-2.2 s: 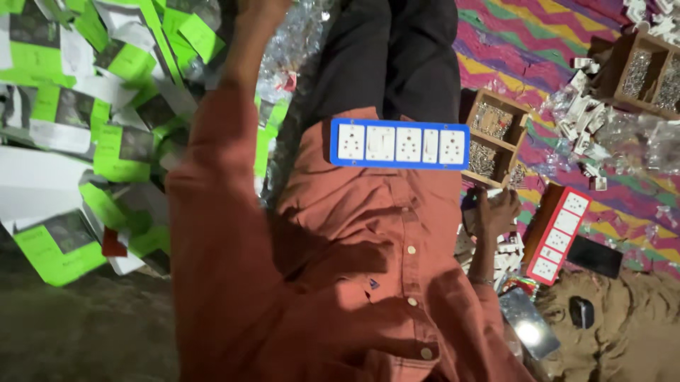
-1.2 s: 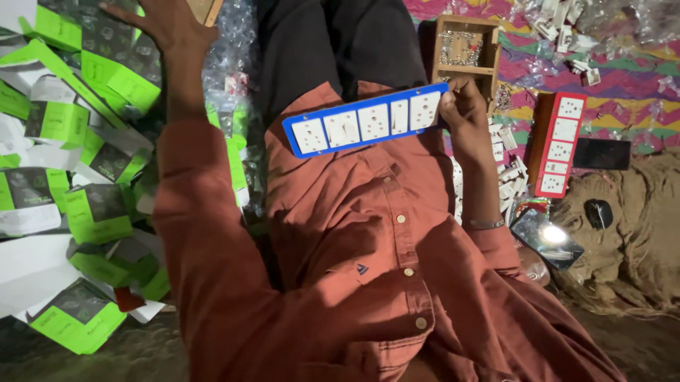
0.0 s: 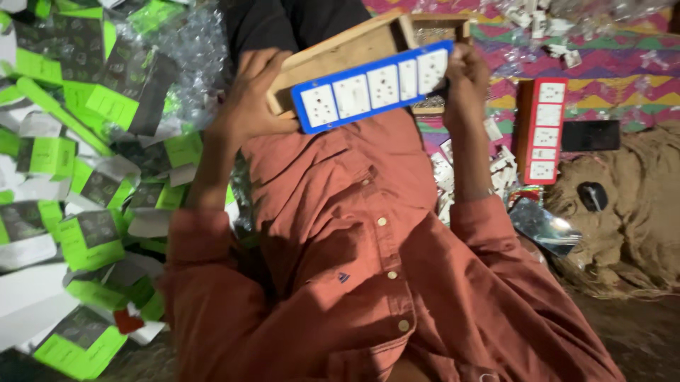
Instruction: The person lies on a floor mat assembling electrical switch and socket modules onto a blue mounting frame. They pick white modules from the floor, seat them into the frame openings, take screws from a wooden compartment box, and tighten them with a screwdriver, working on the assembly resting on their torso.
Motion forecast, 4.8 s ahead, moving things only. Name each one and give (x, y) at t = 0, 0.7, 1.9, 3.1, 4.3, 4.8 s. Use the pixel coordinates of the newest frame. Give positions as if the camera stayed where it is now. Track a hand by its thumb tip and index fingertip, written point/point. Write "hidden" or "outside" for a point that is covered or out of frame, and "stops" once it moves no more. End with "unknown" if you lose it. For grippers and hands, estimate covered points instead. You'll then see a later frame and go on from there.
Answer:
blue faceplate filled with white switches and sockets: (374, 87) (337, 64) (322, 63) (342, 84) (446, 103) (481, 193)
orange wooden switchboard box: (340, 58) (331, 59) (350, 87) (339, 65) (460, 75) hidden
left hand: (298, 121)/(286, 55) (313, 134)/(271, 75) (285, 122)/(255, 72) (290, 114)/(264, 78) (285, 117)/(272, 95) (276, 96)/(276, 94)
right hand: (449, 54)/(447, 51) outside (375, 42)/(390, 7) (419, 42)/(410, 31) (529, 107)/(515, 105) (527, 160)/(529, 157)

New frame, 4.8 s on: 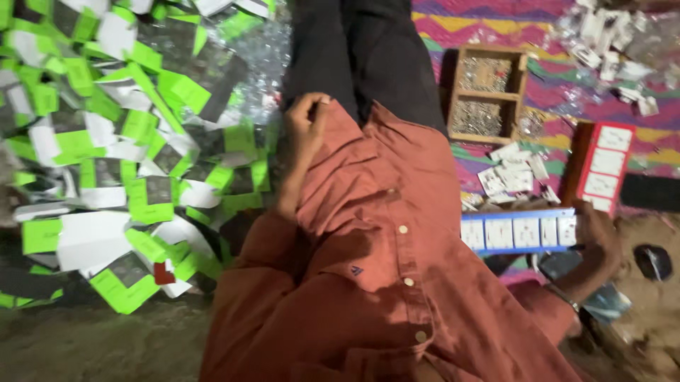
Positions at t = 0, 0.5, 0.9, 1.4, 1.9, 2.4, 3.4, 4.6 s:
blue faceplate filled with white switches and sockets: (521, 231) (530, 262) stops
blue mounting frame with open slots: hidden hidden outside outside outside (398, 48) (416, 129) (396, 138)
orange wooden switchboard box: hidden hidden hidden hidden outside (398, 45) (411, 119) (393, 115)
left hand: (322, 100)/(324, 99) (311, 58)/(312, 65) outside outside outside (394, 129)/(337, 79) (363, 132)/(360, 105) (340, 127)/(348, 112)
right hand: (583, 206)/(587, 204) (436, 67)/(446, 57) (375, 17)/outside outside (394, 4)/outside (411, 59)/(436, 14) (499, 162)/(526, 135) (458, 122)/(448, 103)

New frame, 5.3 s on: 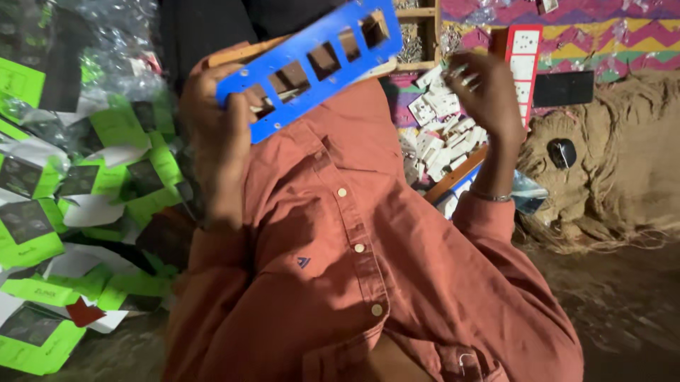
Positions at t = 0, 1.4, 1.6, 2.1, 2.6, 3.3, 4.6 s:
blue mounting frame with open slots: (310, 70) (360, 68) (360, 75) (356, 81) (298, 30) (348, 65) (349, 70)
white socket module: hidden (300, 97) (300, 102) (295, 105) (251, 99) (287, 107) (303, 101)
left hand: (234, 85)/(242, 70) (263, 88)/(281, 76) (272, 92)/(286, 73) (295, 105)/(288, 79) (234, 87)/(237, 65) (293, 111)/(275, 80) (307, 106)/(296, 82)
right hand: (437, 81)/(443, 61) (295, 115)/(305, 63) (287, 121)/(298, 62) (293, 117)/(306, 88) (396, 68)/(398, 59) (377, 42)/(385, 26) (430, 45)/(437, 38)

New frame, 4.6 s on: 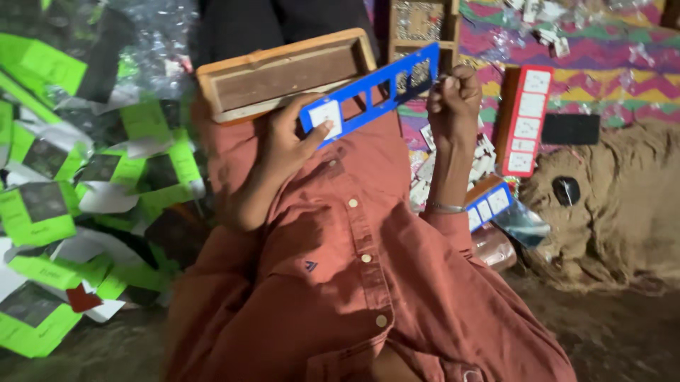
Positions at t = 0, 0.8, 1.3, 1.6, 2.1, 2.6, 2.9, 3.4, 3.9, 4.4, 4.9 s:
white socket module: (325, 118) (325, 111) (326, 111) (326, 115) (325, 116) (320, 115) (321, 115) (326, 118) (323, 119) (320, 118) (308, 116)
left hand: (328, 123)/(321, 100) (328, 119)/(325, 91) (331, 118)/(326, 93) (329, 116)/(325, 92) (324, 114)/(322, 95) (321, 115)/(321, 97) (325, 117)/(322, 96) (325, 119)/(324, 97) (317, 112)/(321, 96) (315, 110)/(319, 97) (303, 110)/(308, 94)
right hand: (447, 80)/(454, 74) (340, 108)/(340, 103) (338, 105)/(340, 101) (333, 104)/(339, 99) (334, 117)/(334, 107) (334, 118)/(337, 106) (334, 115)/(337, 104) (338, 115)/(341, 107) (333, 113)/(336, 105) (330, 118)/(333, 108) (316, 117)/(323, 111)

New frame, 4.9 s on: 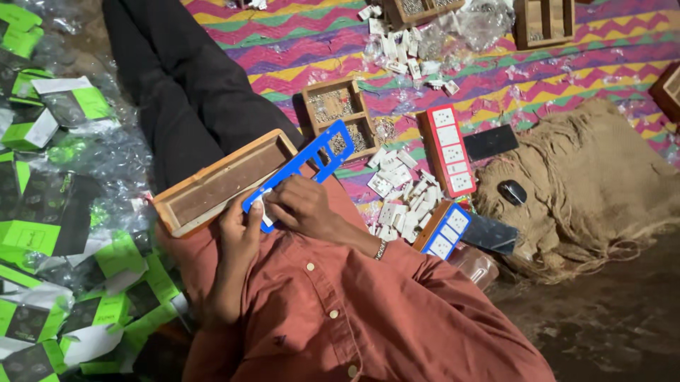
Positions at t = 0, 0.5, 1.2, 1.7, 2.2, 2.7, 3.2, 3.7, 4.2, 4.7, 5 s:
blue mounting frame with open slots: (300, 171) (296, 172) (275, 217) (270, 264) (247, 283) (269, 228) (303, 242) (322, 248) (305, 254) (296, 256) (295, 255)
white socket module: (263, 208) (258, 204) (234, 208) (227, 209) (236, 212) (212, 177) (272, 184) (292, 184) (279, 191) (269, 189) (269, 191)
left hand: (257, 204)/(259, 190) (253, 204)/(252, 191) (232, 215)/(230, 208) (201, 190)/(205, 204) (203, 205)/(208, 197) (201, 185)/(188, 178) (269, 180)/(271, 163) (288, 182)/(292, 168) (274, 188)/(273, 171) (268, 192)/(263, 174) (267, 193)/(260, 177)
right hand: (266, 207)/(270, 201) (266, 220)/(261, 202) (318, 264)/(304, 225) (324, 100)/(329, 96) (323, 105)/(327, 96) (322, 97)/(322, 96) (285, 185)/(284, 187) (314, 183)/(316, 179) (283, 196)/(280, 188) (273, 194)/(273, 186) (278, 197)/(274, 188)

